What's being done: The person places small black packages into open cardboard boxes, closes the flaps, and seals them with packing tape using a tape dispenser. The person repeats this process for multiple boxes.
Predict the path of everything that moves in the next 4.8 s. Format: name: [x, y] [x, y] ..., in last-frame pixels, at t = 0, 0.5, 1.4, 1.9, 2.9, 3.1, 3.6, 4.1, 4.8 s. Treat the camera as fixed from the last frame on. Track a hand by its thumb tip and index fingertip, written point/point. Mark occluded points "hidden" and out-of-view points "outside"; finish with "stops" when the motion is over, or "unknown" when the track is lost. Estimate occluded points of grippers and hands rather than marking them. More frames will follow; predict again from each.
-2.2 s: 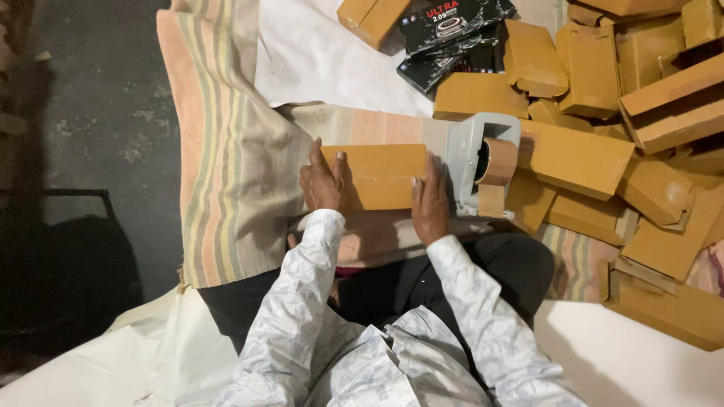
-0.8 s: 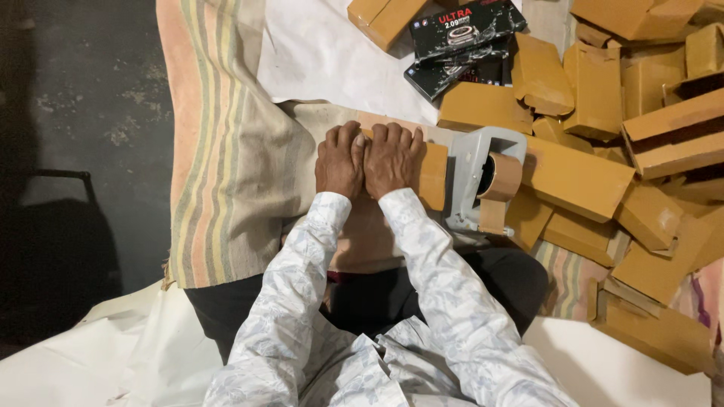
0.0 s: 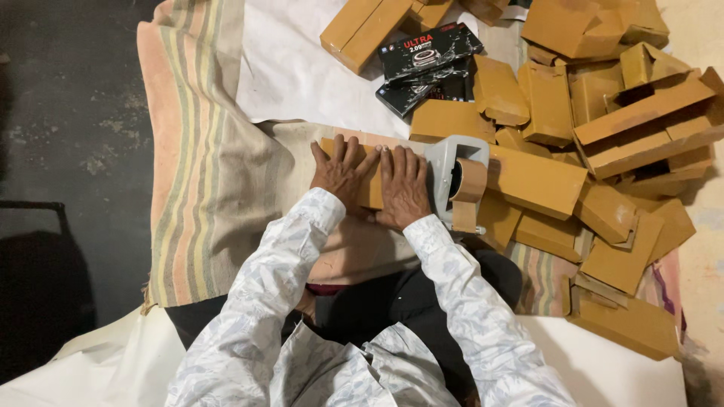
closed brown cardboard box: [371, 175] [369, 181] [382, 208] [383, 267] hidden hidden hidden hidden hidden
brown cardboard box with torn patch on flap: [647, 127] [647, 127] [647, 127] [647, 127] [647, 127] [647, 127] [698, 127] [625, 25] [308, 10]
left hand: [370, 220]/[378, 147] [358, 224]/[371, 158] [338, 235]/[365, 172] [335, 265]/[365, 225] [367, 189]/[341, 155] [373, 195]/[350, 161] [374, 193]/[353, 158] [368, 187]/[346, 153] [370, 186]/[347, 153]
right hand: [368, 220]/[387, 150] [377, 209]/[377, 152] [397, 221]/[431, 193] [416, 281]/[417, 247] [381, 195]/[369, 170] [371, 300]/[362, 290] [621, 161]/[656, 179] [662, 120]/[647, 120] [360, 79]/[354, 49]

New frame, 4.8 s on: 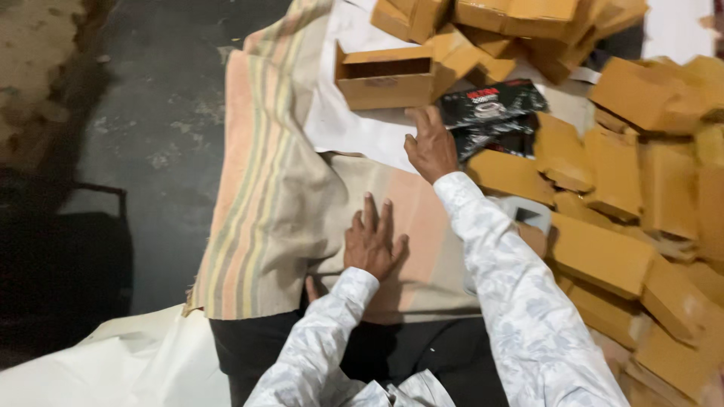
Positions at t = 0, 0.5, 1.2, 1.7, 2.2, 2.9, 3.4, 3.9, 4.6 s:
brown cardboard box with torn patch on flap: [385, 78] [393, 74] [409, 206] [408, 207] [411, 205] [422, 216] [422, 202] [417, 210] [434, 222]
black ULTRA package: [490, 104] [490, 104] [490, 104] [484, 107] [497, 110] [484, 207] [487, 195] [440, 205] [436, 214]
left hand: [403, 236]/[386, 200] [395, 231]/[381, 196] [357, 223]/[357, 212] [354, 221]/[354, 208] [354, 217]/[355, 205] [419, 178]/[424, 169] [401, 195]/[403, 185] [389, 210]/[376, 220] [394, 223]/[382, 236]
right hand: [411, 135]/[410, 108] [413, 93]/[413, 95] [498, 145]/[493, 140] [435, 127]/[468, 93] [481, 143]/[482, 115] [569, 200]/[555, 202] [485, 212]/[491, 198] [443, 208]/[461, 201] [441, 224]/[449, 211]

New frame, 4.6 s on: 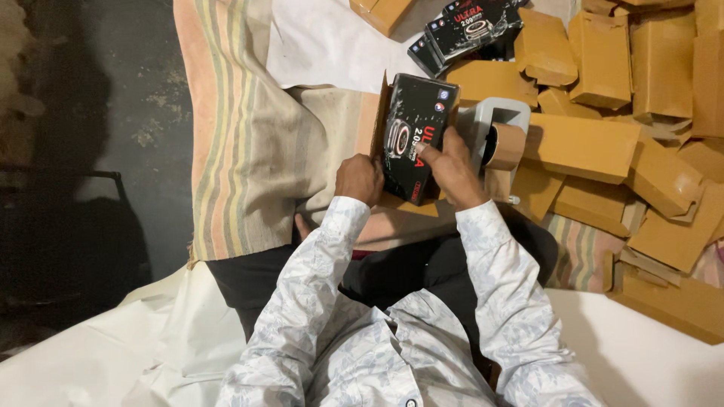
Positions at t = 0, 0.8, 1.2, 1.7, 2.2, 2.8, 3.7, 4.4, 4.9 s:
brown cardboard box with torn patch on flap: [414, 147] [423, 151] [421, 152] [417, 153] [380, 149] [382, 155] [381, 145] [377, 153] [387, 145]
black ULTRA package: [415, 138] [416, 146] [419, 145] [416, 147] [382, 150] [381, 156] [381, 146] hidden hidden
left hand: [378, 157]/[370, 174] [383, 162]/[377, 176] [385, 162]/[379, 175] [400, 185]/[376, 158] [396, 151]/[399, 139] [394, 191]/[432, 140] [383, 159]/[366, 140] [394, 200]/[392, 139] [425, 198]/[465, 144]
right hand: [420, 147]/[428, 133] [421, 147]/[446, 123] [408, 169]/[415, 139] [391, 177]/[397, 175] [394, 189]/[397, 194] [431, 168]/[465, 139] [407, 178]/[416, 173] [451, 199]/[454, 190] [493, 187]/[485, 193]

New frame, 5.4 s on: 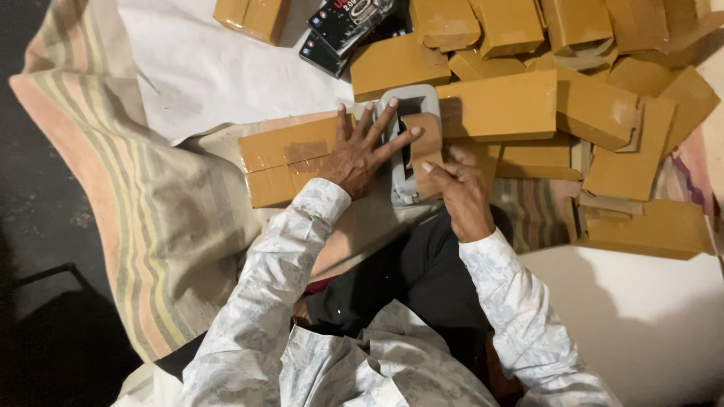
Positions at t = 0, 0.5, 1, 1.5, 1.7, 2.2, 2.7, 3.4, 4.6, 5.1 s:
brown cardboard box with torn patch on flap: [300, 161] [300, 157] [301, 157] [298, 155] [296, 156] [304, 146] [303, 146] [301, 147] [308, 143] [309, 145]
strip of brown packing tape: [428, 176] [431, 197] [432, 212] [423, 223] [393, 231] [330, 179] [315, 136] [309, 142] hidden hidden
left hand: [370, 160]/[418, 130] [386, 154]/[423, 130] [365, 187]/[314, 113] [361, 186]/[315, 111] [364, 185]/[314, 112] [325, 170]/[272, 128] [333, 183]/[260, 140] [338, 185]/[277, 134] [304, 172]/[263, 147] [317, 157]/[284, 125]
right hand: [428, 163]/[426, 168] [434, 199]/[427, 202] [436, 213]/[428, 216] [426, 218]/[418, 227] [389, 228]/[389, 228] [336, 176]/[342, 176] [317, 133]/[332, 125] [315, 140]/[334, 129] [271, 122]/[276, 84] [335, 122]/[348, 87]

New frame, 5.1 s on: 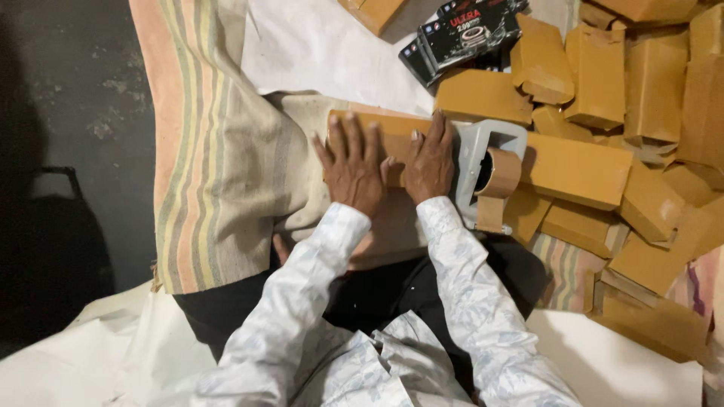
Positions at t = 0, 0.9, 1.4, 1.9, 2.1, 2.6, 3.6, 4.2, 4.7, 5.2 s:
brown cardboard box with torn patch on flap: [386, 149] [384, 154] [383, 158] [382, 159] [383, 156] [383, 153] [381, 150] [382, 168] [383, 151] [393, 163]
left hand: [391, 162]/[373, 124] [373, 114]/[352, 121] [364, 111]/[352, 122] [363, 110]/[354, 120] [366, 112]/[358, 120] [364, 105]/[354, 118] [365, 107]/[355, 116] [371, 175]/[349, 186] [385, 128]/[376, 94] [397, 138]/[401, 107]
right hand: [415, 137]/[439, 111] [413, 132]/[429, 123] [376, 116]/[384, 122] [373, 106]/[378, 117] [373, 105]/[377, 113] [373, 96]/[381, 115] [404, 120]/[420, 117] [418, 115]/[418, 115] [394, 135]/[416, 103] [394, 189]/[420, 159]

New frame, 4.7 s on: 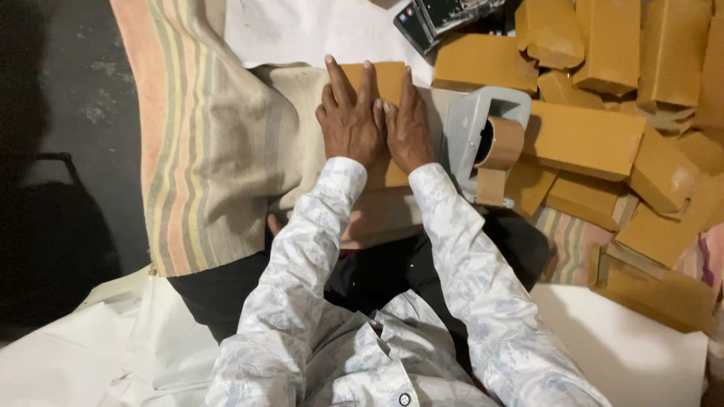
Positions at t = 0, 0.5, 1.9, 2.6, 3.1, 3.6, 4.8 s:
brown cardboard box with torn patch on flap: [376, 125] [386, 138] [388, 129] [362, 126] [363, 131] [379, 116] [382, 144]
left hand: [377, 101]/[365, 64] [390, 111]/[392, 77] [406, 104]/[401, 64] [316, 102]/[295, 74] [324, 98]/[308, 107] [355, 131]/[358, 115] [353, 154]/[316, 121]
right hand: [387, 109]/[410, 73] [388, 165]/[414, 133] [392, 191]/[386, 164] [413, 120]/[421, 92] [418, 148]/[429, 133] [417, 146]/[408, 144] [342, 94]/[355, 101]

